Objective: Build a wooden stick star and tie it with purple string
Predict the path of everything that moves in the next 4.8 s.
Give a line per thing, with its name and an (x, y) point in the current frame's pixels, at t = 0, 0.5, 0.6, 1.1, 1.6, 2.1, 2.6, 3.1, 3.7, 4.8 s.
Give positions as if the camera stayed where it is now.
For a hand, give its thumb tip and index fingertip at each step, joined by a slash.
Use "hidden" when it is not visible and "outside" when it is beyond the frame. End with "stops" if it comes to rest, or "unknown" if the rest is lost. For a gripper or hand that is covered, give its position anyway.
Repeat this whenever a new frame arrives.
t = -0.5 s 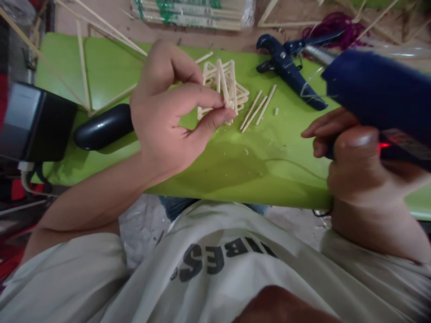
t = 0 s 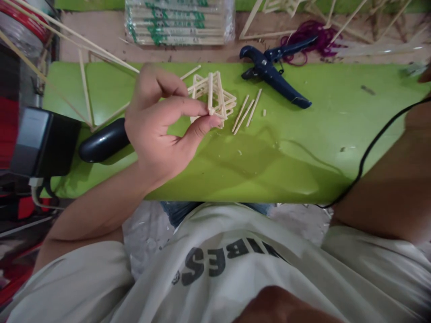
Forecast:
blue hot glue gun: hidden outside (421, 21) (372, 91) (364, 95) (361, 95) (353, 100) (347, 103) (348, 101) (329, 80)
small wooden stick triangle: (214, 95) (224, 98) (222, 94) (214, 101) (215, 101) (215, 101) (213, 103) (210, 106) (209, 105) (218, 133)
left hand: (223, 151)/(211, 110) (218, 128)/(210, 106) (211, 125)/(206, 101) (196, 114)/(193, 99) (189, 118)/(195, 100) (191, 121)/(196, 99) (195, 114)/(197, 97) (197, 113)/(196, 95) (191, 108)/(193, 98) (214, 155)/(213, 123)

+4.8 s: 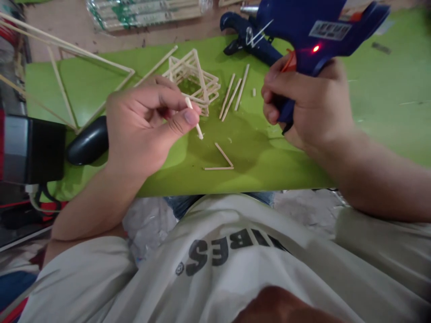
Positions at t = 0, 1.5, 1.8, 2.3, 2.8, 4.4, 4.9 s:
blue hot glue gun: (317, 34) (315, 38) (317, 38) (306, 47) (307, 48) (353, 2) (346, 2)
small wooden stick triangle: (195, 120) (215, 151) (208, 150) (210, 151) (208, 150) hidden hidden
left hand: (192, 145)/(190, 110) (209, 154)/(210, 148) (209, 158)/(200, 147) (201, 141)/(193, 150) (203, 156)/(194, 155) unknown
right hand: (255, 72)/(274, 87) (266, 64)/(278, 96) (263, 68)/(280, 88) (262, 80)/(278, 95) (260, 77)/(270, 100) (283, 46)/(291, 75) (286, 42)/(292, 70)

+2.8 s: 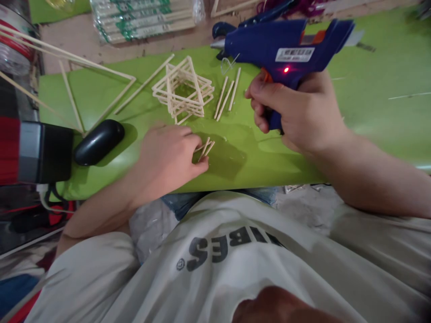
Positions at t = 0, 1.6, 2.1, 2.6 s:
blue hot glue gun: (283, 52) (309, 14) (307, 13) (322, 5)
right hand: (244, 79)/(257, 99) (261, 52)/(273, 75) (264, 48)/(274, 72) (279, 33)/(287, 56)

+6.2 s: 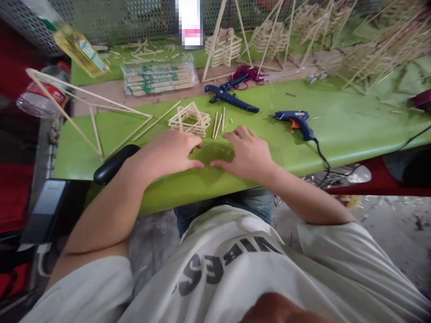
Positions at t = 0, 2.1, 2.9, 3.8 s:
layered wooden stick star: (190, 120) (189, 116) (179, 105) (180, 111)
pair of short wooden sticks: (217, 125) (217, 125) (219, 137) (217, 111)
left hand: (200, 164)/(196, 151) (182, 128)/(183, 121) (181, 128)/(190, 127) (206, 141)/(207, 133)
right hand: (213, 160)/(223, 138) (359, 151)/(336, 156) (225, 132)/(223, 137) (212, 120)/(214, 123)

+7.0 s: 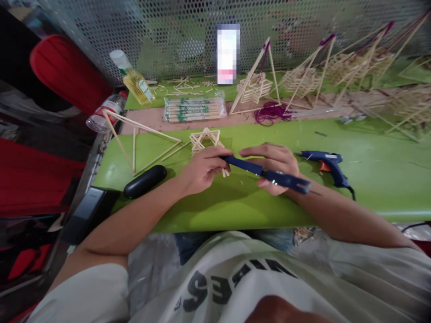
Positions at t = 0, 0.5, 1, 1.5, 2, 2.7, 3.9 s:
blue cutting pliers: (269, 175) (265, 143) (269, 140) (246, 159) (243, 158) stops
pair of short wooden sticks: (225, 171) (225, 163) (229, 149) (225, 151) (226, 150) (231, 151) (231, 153)
left hand: (231, 170)/(229, 173) (235, 171)/(233, 175) (232, 163)/(230, 164) (229, 163)/(224, 164) stops
right hand: (253, 182)/(243, 166) (251, 151)/(243, 146) (250, 159)/(249, 154) (249, 169)/(247, 156) (246, 168)/(244, 157) (250, 164)/(244, 152) (237, 150)/(243, 155)

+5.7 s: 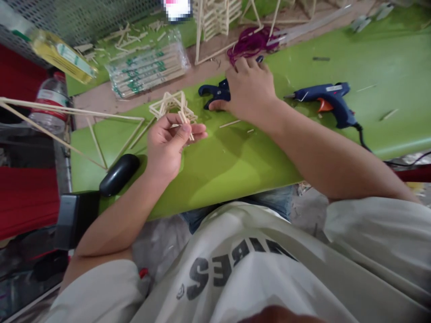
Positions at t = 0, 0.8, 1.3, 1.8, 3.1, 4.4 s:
blue cutting pliers: (222, 92) (216, 82) (216, 82) (216, 82) (226, 77) (213, 113)
pair of short wooden sticks: (187, 127) (187, 125) (192, 129) (198, 132) (176, 119) (185, 121)
short wooden stick: (230, 124) (213, 122) (202, 121) (198, 117) (173, 109) (187, 109)
left hand: (195, 122)/(187, 126) (192, 123)/(193, 123) (200, 128)/(196, 130) (209, 132)/(201, 137) (185, 118)/(186, 120) (189, 126)/(193, 128)
right hand: (205, 98)/(229, 68) (234, 120)/(225, 122) (197, 119)/(194, 104) (197, 121)/(193, 106) (228, 100)/(226, 89) (229, 119)/(216, 105)

